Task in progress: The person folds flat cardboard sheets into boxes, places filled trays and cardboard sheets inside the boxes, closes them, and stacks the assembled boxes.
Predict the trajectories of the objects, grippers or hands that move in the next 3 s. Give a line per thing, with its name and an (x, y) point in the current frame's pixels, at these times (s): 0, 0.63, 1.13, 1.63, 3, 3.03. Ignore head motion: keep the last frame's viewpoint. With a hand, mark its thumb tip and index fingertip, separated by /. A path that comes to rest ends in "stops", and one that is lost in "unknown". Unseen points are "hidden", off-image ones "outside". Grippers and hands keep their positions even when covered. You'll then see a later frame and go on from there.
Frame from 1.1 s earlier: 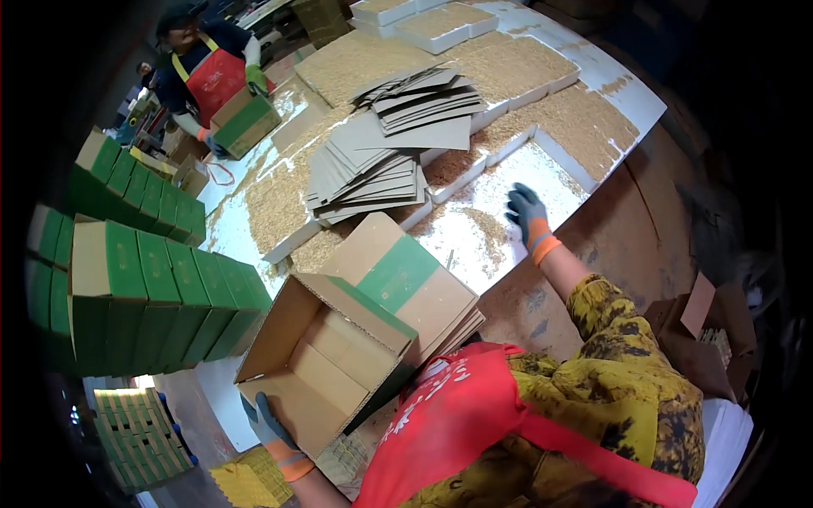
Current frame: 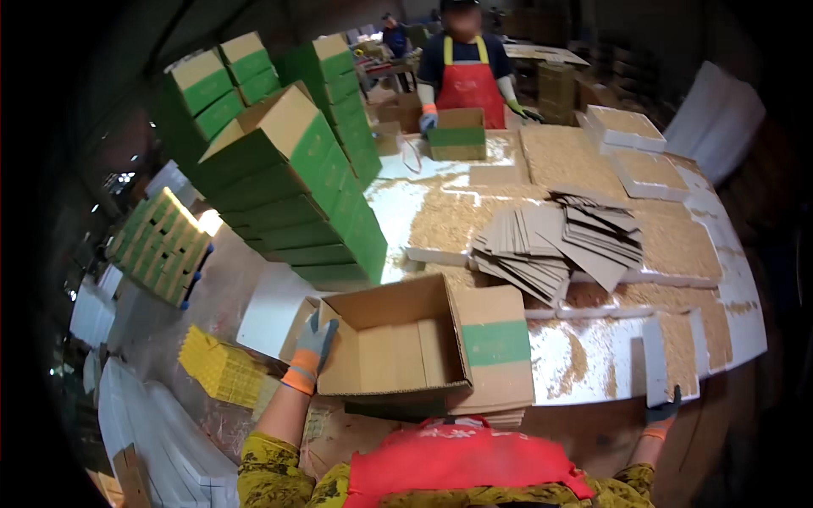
open green and brown cardboard box: (391, 343) (401, 353) (413, 368) (397, 347) stops
white foam tray filled with husks: (673, 357) (458, 337) (389, 347) (406, 352) stops
flat cardboard sheet: (587, 259) (587, 259) (587, 259) (587, 259) (506, 201) (493, 210)
left hand: (339, 324)/(330, 310) (367, 295)/(378, 290) (365, 298)/(374, 291) (329, 309)/(342, 299) (355, 334)/(355, 317) (376, 351)/(375, 327)
right hand: (680, 390)/(673, 381) (561, 382)/(573, 341) (457, 359)/(476, 324) (517, 285)/(517, 273) (521, 289)/(506, 258) (492, 288)/(466, 261)

